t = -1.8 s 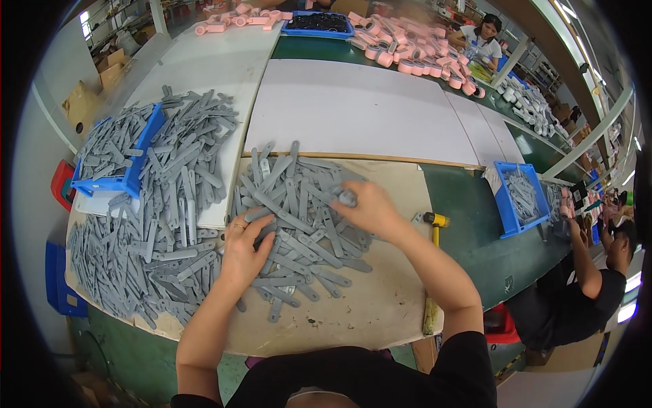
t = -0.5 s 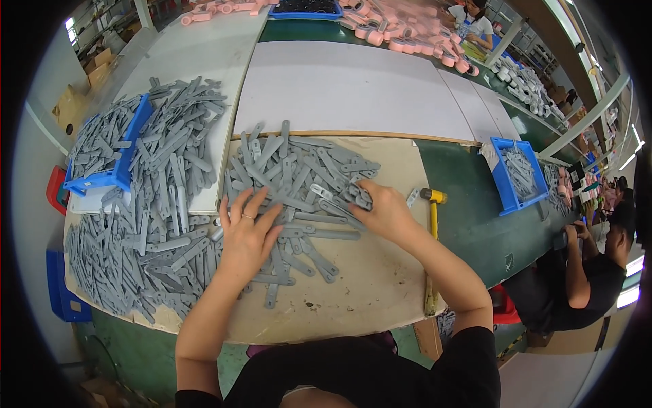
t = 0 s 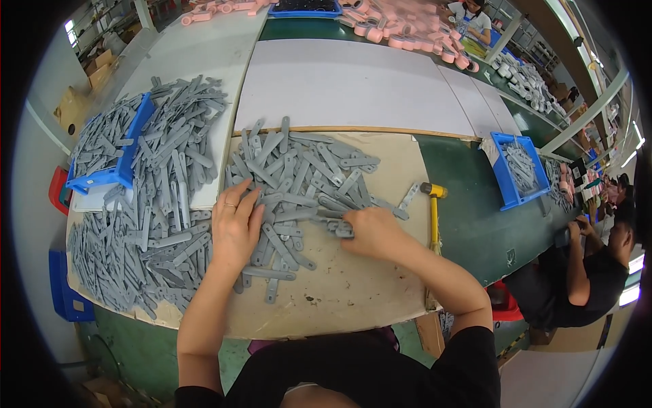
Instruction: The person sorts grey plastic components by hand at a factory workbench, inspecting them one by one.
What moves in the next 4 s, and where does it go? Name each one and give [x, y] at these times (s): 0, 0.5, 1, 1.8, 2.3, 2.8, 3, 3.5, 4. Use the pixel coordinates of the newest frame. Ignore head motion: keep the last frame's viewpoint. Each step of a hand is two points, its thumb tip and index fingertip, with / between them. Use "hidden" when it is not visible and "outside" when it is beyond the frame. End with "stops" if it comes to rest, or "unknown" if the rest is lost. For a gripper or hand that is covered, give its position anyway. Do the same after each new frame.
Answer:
small bunch of grey plastic strips: [340, 227] [481, 170] hidden hidden hidden hidden hidden hidden hidden
small bunch of grey plastic strips: hidden hidden hidden [402, 204] [398, 170] [368, 180] [391, 164] [344, 167] [385, 161]
left hand: [259, 210]/[258, 191] [250, 210]/[249, 187] [237, 210]/[237, 191] [281, 240]/[280, 207] [279, 234]/[279, 206] [278, 230]/[280, 205] unknown
right hand: [346, 242]/[352, 227] [484, 146]/[478, 150] [557, 146]/[545, 152] [400, 191]/[417, 192] [395, 180]/[398, 172] [365, 193]/[374, 186] [386, 172]/[394, 168] [346, 183]/[351, 175] [374, 170]/[380, 164]

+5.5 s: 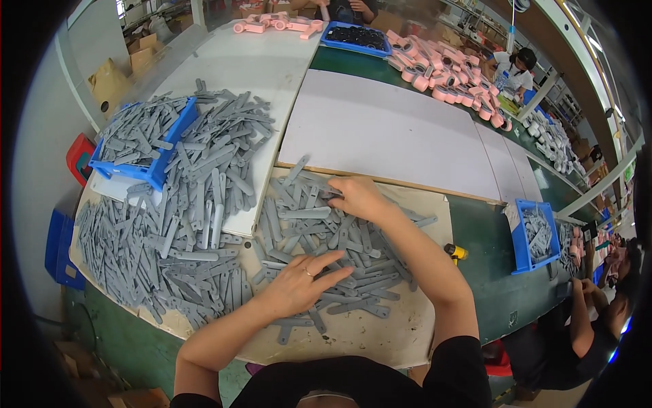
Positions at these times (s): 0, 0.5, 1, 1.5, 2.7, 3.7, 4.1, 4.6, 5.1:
small bunch of grey plastic strips: [332, 193] [350, 185] [346, 212] [348, 188] [339, 208] [348, 190] [357, 240] [407, 204] [361, 291]
left hand: [319, 284]/[349, 269] [329, 286]/[338, 258] [291, 247]/[291, 231] [294, 249]/[295, 236] [295, 249]/[296, 236] [296, 250]/[296, 237] [318, 275]/[312, 248] [317, 278]/[309, 257] [281, 239]/[285, 229]
right hand: [333, 203]/[328, 194] [351, 192]/[352, 186] [356, 221]/[357, 215] [355, 196]/[346, 171] [343, 220]/[335, 205] [346, 198]/[348, 187] [360, 260]/[357, 238] [404, 215]/[409, 205] [360, 312]/[364, 281]

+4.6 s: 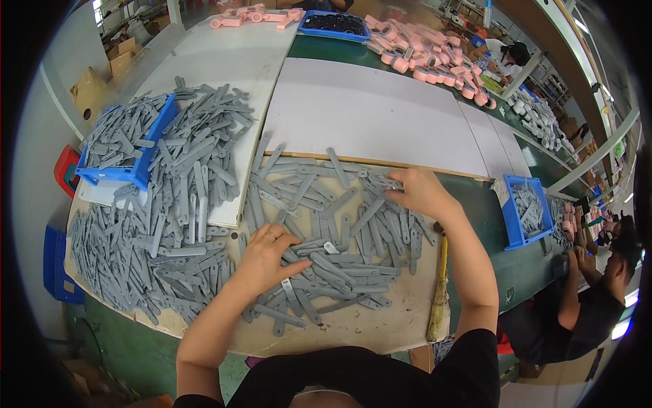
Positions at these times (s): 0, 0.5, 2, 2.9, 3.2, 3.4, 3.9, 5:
small bunch of grey plastic strips: [391, 185] [352, 276] [335, 231] [373, 239] [316, 303] [309, 306] [376, 241] [527, 208]
left hand: [306, 265]/[296, 245] [266, 229]/[268, 218] [269, 227]/[276, 220] [277, 231]/[279, 226] [271, 226]/[274, 221] [271, 226]/[275, 221] [275, 230]/[278, 225] [286, 296]/[289, 240]
right hand: [390, 196]/[394, 185] [352, 297]/[353, 266] [341, 244]/[348, 228] [369, 263]/[375, 247] [316, 311]/[328, 291] [313, 315]/[321, 298] [365, 253]/[364, 251] [545, 189]/[536, 185]

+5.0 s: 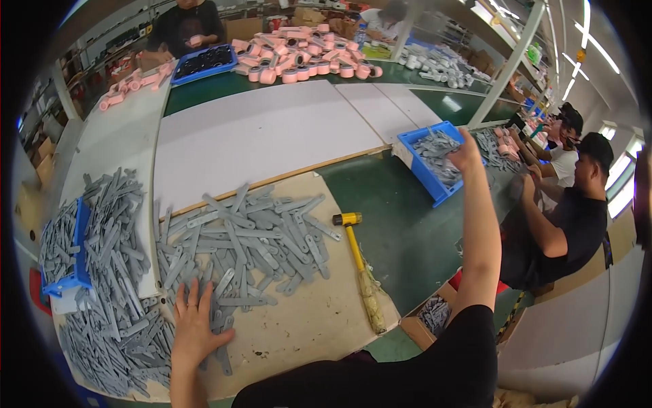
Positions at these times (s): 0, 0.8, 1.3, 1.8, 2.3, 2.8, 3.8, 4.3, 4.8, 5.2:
handful of grey plastic strips: hidden [191, 272] [163, 253] [124, 238] [98, 201] hidden hidden hidden hidden hidden
large handful of grey plastic strips: hidden [273, 223] [246, 204] [241, 197] [139, 202] [98, 208] hidden hidden hidden hidden
grey plastic strip: hidden hidden hidden hidden hidden hidden hidden hidden [250, 232] [233, 233]
left hand: [230, 336]/[207, 288] [210, 301]/[204, 268] [174, 274]/[165, 249] [132, 251]/[129, 231] [102, 215]/[85, 194] [99, 212]/[83, 192] [190, 248]/[174, 232] [219, 257]/[205, 232] [205, 275]/[204, 257] [222, 248]/[223, 229]
right hand: [456, 129]/[445, 128] [272, 262]/[267, 203] [262, 226]/[255, 213] [247, 212]/[233, 211] [128, 200]/[129, 203] [84, 175]/[87, 193] [245, 189]/[251, 175] [259, 240]/[242, 217] [267, 232]/[256, 228] [255, 237]/[238, 228]

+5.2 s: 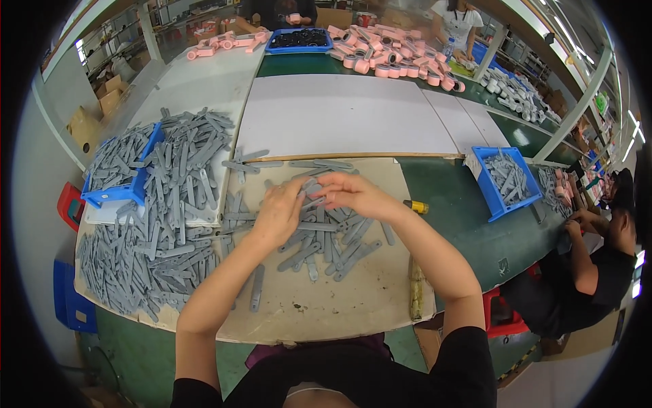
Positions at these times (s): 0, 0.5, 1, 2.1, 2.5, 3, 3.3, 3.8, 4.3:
grey plastic strip: [312, 189] [361, 214] [499, 144] hidden hidden hidden hidden hidden hidden
handful of grey plastic strips: hidden hidden hidden [249, 189] [240, 195] [226, 183] [226, 199] [101, 218] hidden
left hand: [297, 199]/[304, 182] [307, 217]/[293, 204] [327, 238]/[306, 195] [259, 195]/[252, 169] [243, 194]/[240, 172] [238, 189]/[233, 167] [228, 207]/[228, 183] [109, 219]/[94, 215] [149, 239]/[138, 227]
right hand: [331, 198]/[317, 186] [361, 225]/[360, 217] [498, 155]/[501, 155] [352, 237]/[354, 228] [355, 196]/[360, 185] [303, 217]/[301, 186] [295, 255]/[275, 195] [291, 235]/[275, 198] [258, 196]/[256, 165]

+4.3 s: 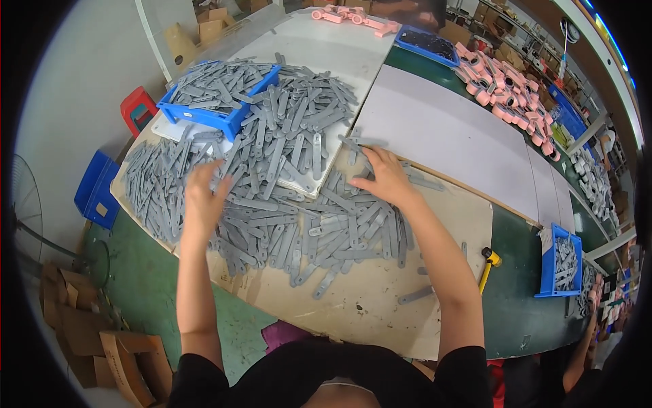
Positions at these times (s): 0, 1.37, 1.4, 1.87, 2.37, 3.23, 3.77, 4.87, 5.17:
large handful of grey plastic strips: hidden hidden hidden [375, 228] [378, 222] [364, 204] [255, 193] hidden hidden
left hand: [222, 179]/[215, 162] [308, 236]/[310, 227] [307, 235]/[309, 226] [322, 264]/[312, 228] [333, 261]/[333, 219] [338, 226]/[340, 234] [227, 201]/[235, 199] [203, 179]/[195, 165] [288, 248]/[290, 225]
right hand: [355, 182]/[364, 151] [569, 247]/[567, 247] [569, 250]/[569, 249] [443, 290]/[442, 263] [430, 229]/[445, 213] [400, 212]/[392, 184] [286, 202]/[266, 170] [348, 184]/[353, 154] [368, 201]/[361, 189]

